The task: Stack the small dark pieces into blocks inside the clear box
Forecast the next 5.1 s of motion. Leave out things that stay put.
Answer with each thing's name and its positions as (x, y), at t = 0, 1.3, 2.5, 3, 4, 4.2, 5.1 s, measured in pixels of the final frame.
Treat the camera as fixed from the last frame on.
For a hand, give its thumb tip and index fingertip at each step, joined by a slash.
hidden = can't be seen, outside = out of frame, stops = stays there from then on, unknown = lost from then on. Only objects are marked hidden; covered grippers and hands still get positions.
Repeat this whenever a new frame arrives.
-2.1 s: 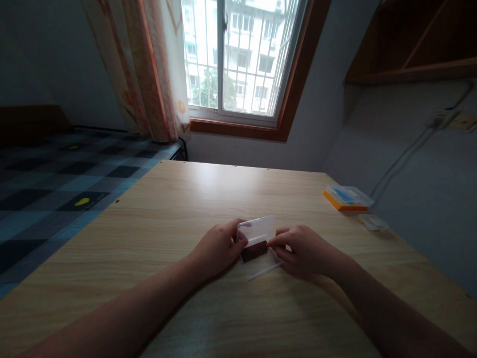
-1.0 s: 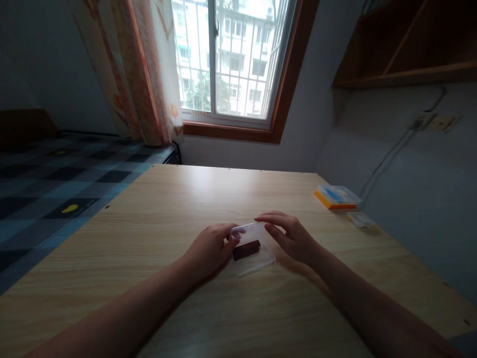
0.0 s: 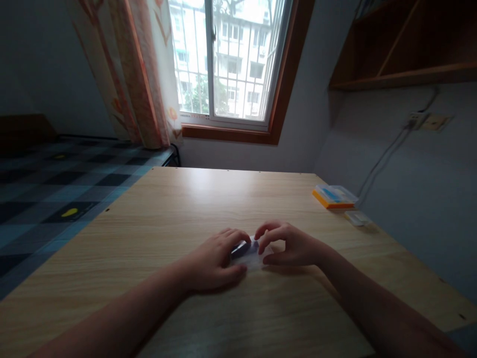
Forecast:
clear plastic box with dark block: (249, 253) (245, 252) (251, 244) (339, 188) (344, 183) stops
left hand: (244, 270)/(252, 248) (238, 269)/(249, 245) (238, 231)/(241, 222) (233, 221)/(235, 220) (235, 230)/(235, 223) stops
right hand: (265, 265)/(261, 257) (261, 272)/(253, 259) (261, 265)/(258, 247) (335, 198)/(338, 189) (337, 189)/(347, 179) (341, 186)/(352, 176) (366, 224)/(353, 214)

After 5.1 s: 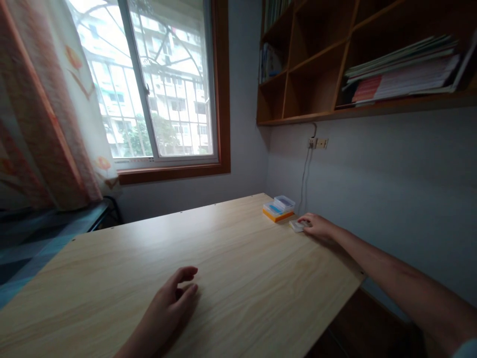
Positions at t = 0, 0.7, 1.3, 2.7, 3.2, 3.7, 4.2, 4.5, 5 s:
small translucent white case: (298, 225) (292, 221) (271, 208) stops
right hand: (306, 230)/(297, 224) (299, 227)/(295, 219) (274, 211)/(277, 206) (294, 203)/(288, 195) (286, 207)/(279, 203) (280, 209)/(271, 201) (276, 211)/(270, 201) (266, 240)/(252, 226) (219, 267)/(215, 249)

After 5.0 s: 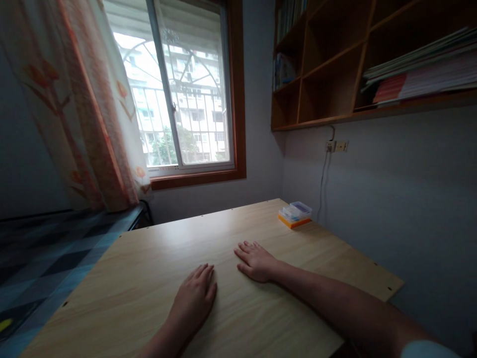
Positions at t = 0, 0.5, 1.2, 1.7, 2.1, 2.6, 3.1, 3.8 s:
left hand: (213, 283)/(213, 268) (203, 277)/(194, 262) (170, 255)/(162, 252) (164, 257)/(163, 256) (168, 253)/(167, 263) (158, 260)/(166, 257) (161, 268)/(168, 266) (168, 258)/(166, 266)
right hand: (238, 267)/(234, 250) (222, 262)/(220, 248) (233, 239)/(235, 231) (234, 236)/(235, 232) (241, 231)/(241, 228) (241, 233)/(241, 231) (246, 231)/(245, 233) (249, 230)/(246, 232)

